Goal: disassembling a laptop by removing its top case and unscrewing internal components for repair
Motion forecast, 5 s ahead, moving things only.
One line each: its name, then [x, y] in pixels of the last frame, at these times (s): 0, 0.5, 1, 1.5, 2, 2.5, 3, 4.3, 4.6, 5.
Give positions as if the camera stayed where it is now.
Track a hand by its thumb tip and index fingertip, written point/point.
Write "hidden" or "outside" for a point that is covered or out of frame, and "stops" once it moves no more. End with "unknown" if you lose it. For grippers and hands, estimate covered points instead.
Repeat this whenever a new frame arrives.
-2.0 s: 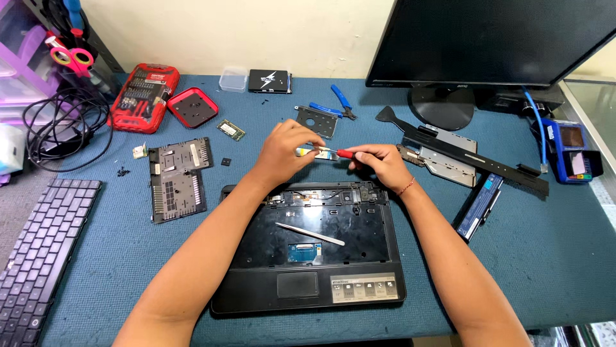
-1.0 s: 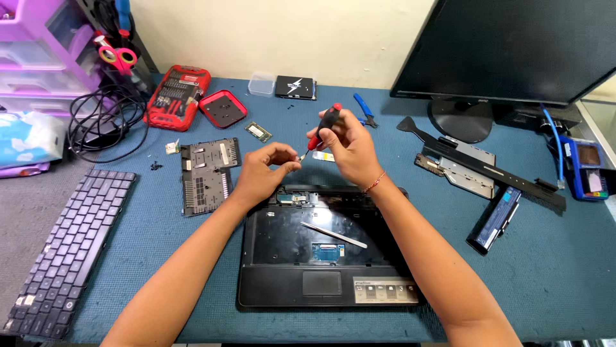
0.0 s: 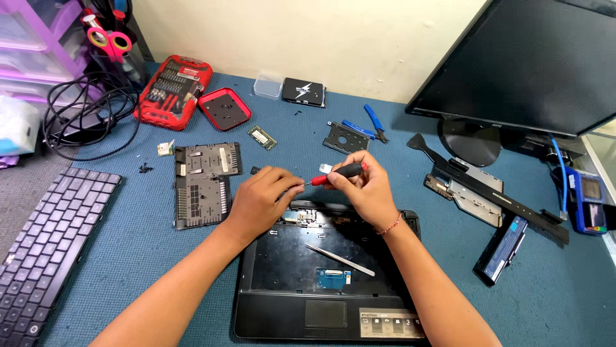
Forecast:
red and black screwdriver: [332, 176] [325, 171] [317, 162] [310, 151] [312, 155] [313, 156] stops
silver metal tweezers: [342, 259] [342, 259] [342, 228] [343, 198] [344, 200] [343, 199] [344, 194] [338, 191] [341, 192] [344, 197]
left hand: [301, 185]/[301, 183] [295, 181]/[294, 183] stops
right hand: [332, 175]/[344, 168] [336, 223]/[341, 203] [321, 242]/[326, 238] [320, 199]/[319, 197] [323, 206]/[326, 205] [320, 204]/[324, 207] [322, 199]/[324, 201] [313, 200]/[313, 200] [313, 200]/[314, 201] [319, 201]/[321, 205]

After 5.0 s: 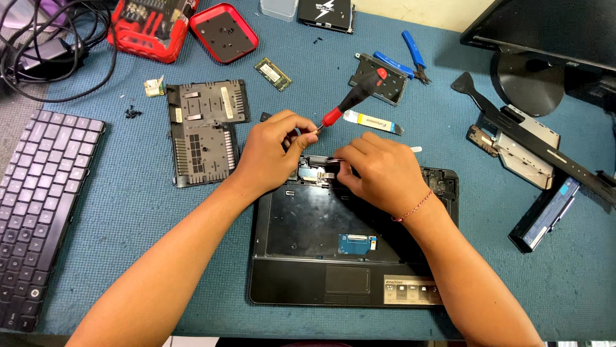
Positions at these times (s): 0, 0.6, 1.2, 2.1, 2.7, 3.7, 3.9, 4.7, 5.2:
silver metal tweezers: [375, 155] [372, 159] [369, 175] [363, 183] [371, 175] [376, 156] [374, 157] [374, 166] [373, 166]
right hand: [345, 159]/[348, 163] [343, 163]/[349, 169] [342, 173]/[339, 166] [341, 176]/[336, 166] [345, 168]/[343, 162] [346, 158]/[342, 156] [345, 160]/[342, 158] [346, 167]/[344, 164] [345, 166]/[342, 163]

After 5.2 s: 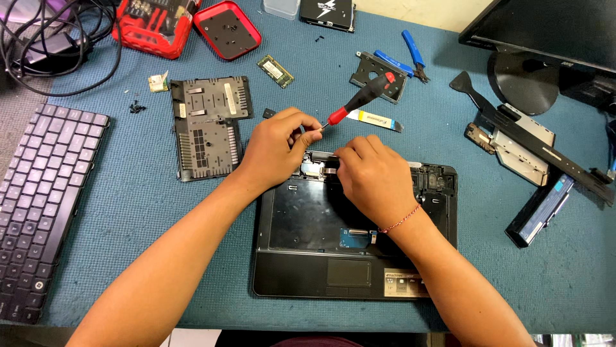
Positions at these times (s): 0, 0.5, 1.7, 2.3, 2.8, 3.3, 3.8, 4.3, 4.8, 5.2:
silver metal tweezers: [375, 161] [376, 158] [376, 153] [376, 148] [370, 148] [376, 154] [372, 152] [371, 168] [373, 161] [370, 161]
right hand: [347, 161]/[345, 158] [348, 161]/[343, 158] [346, 155]/[343, 154] [343, 153]/[340, 154] [339, 154]/[337, 154] [347, 158]/[341, 157] [337, 158]/[344, 164] [340, 166]/[339, 163] [337, 163]/[334, 150] [333, 162]/[333, 159]

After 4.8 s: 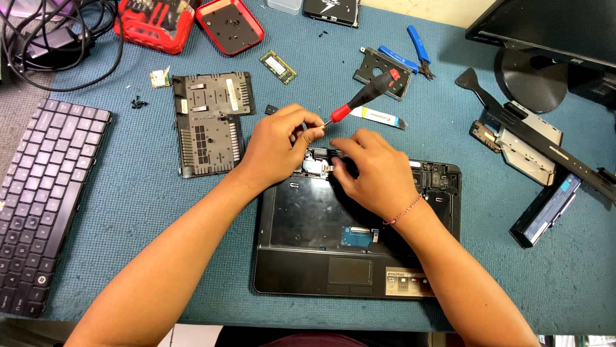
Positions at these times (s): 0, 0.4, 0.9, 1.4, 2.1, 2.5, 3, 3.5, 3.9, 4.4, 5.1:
red and black screwdriver: [355, 102] [355, 103] [350, 97] [342, 90] [344, 90] [349, 98] [359, 108] [391, 127] [385, 129] [372, 138] [355, 125]
silver metal tweezers: [375, 158] [372, 158] [375, 149] [360, 121] [407, 122] [409, 132] [396, 133] stops
left hand: [320, 129]/[322, 129] [320, 129]/[322, 128] [319, 127]/[320, 126] [314, 124]/[315, 123] [316, 125]/[316, 124] [319, 127]/[320, 126] [326, 129]/[328, 129] [331, 135]/[337, 122] [327, 132]/[336, 126] [326, 133]/[336, 126] [324, 122]/[341, 114]
right hand: [339, 160]/[337, 147] [335, 159]/[335, 156] [342, 146]/[344, 140] [330, 128]/[332, 122] [385, 128]/[380, 114] [384, 134]/[378, 124] [370, 135]/[371, 127] [372, 132]/[369, 126] [365, 135]/[365, 129] [352, 143]/[358, 137] [340, 135]/[338, 134]

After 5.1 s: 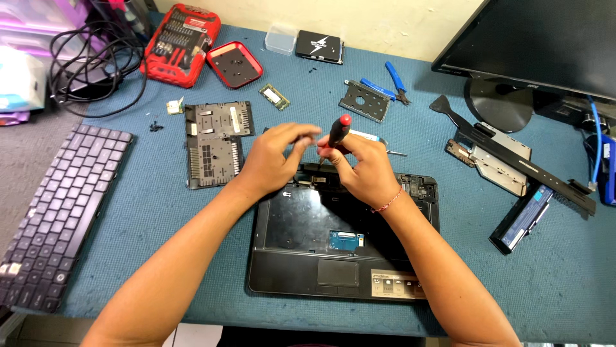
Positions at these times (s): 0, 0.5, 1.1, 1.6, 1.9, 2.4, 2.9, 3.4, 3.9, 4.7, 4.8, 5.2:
red and black screwdriver: [333, 140] [336, 133] [348, 129] [341, 129] [339, 134] [338, 135] [334, 136] [338, 131] [339, 129] [336, 132] [338, 132] [335, 136]
left hand: [307, 138]/[322, 131] [341, 118]/[364, 115] [368, 128]/[359, 118] [365, 125]/[367, 108] [348, 121]/[356, 117] [357, 124]/[345, 119] [361, 128]/[333, 119] [342, 113]/[355, 101] [350, 119]/[338, 115] [351, 121]/[347, 100] [346, 121]/[353, 99] [351, 129]/[332, 121]
right hand: [321, 149]/[320, 148] [332, 147]/[330, 152] [325, 149]/[339, 124] [326, 149]/[337, 120] [328, 148]/[336, 114] [327, 152]/[331, 127] [319, 155]/[325, 145] [332, 143]/[326, 127] [328, 146]/[329, 130] [330, 148]/[331, 118] [334, 146]/[331, 114] [332, 153]/[326, 122]

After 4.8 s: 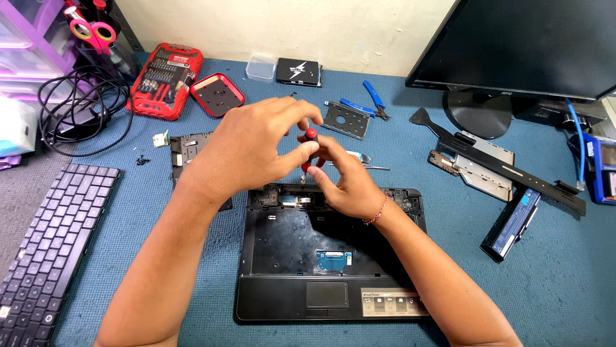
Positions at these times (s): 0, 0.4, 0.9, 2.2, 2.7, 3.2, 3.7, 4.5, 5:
red and black screwdriver: [309, 154] [307, 158] [306, 160] [360, 123] [371, 119] [356, 127] [368, 120] [363, 124] [359, 128]
tiny black screw: hidden hidden hidden [304, 166] [298, 145] hidden hidden hidden hidden
left hand: [313, 145]/[317, 123] [319, 151]/[300, 145] [325, 156]/[289, 139] [293, 165]/[295, 147] [294, 147]/[288, 145] [309, 157]/[311, 142] [289, 161]/[290, 148] [288, 167]/[284, 163] [293, 114]/[291, 116]
right hand: [309, 168]/[302, 137] [308, 174]/[298, 145] [301, 175]/[302, 170] [351, 132]/[353, 106] [364, 127]/[368, 105] [350, 136]/[352, 114] [364, 122]/[369, 106] [360, 125]/[364, 112] [355, 130]/[358, 119]

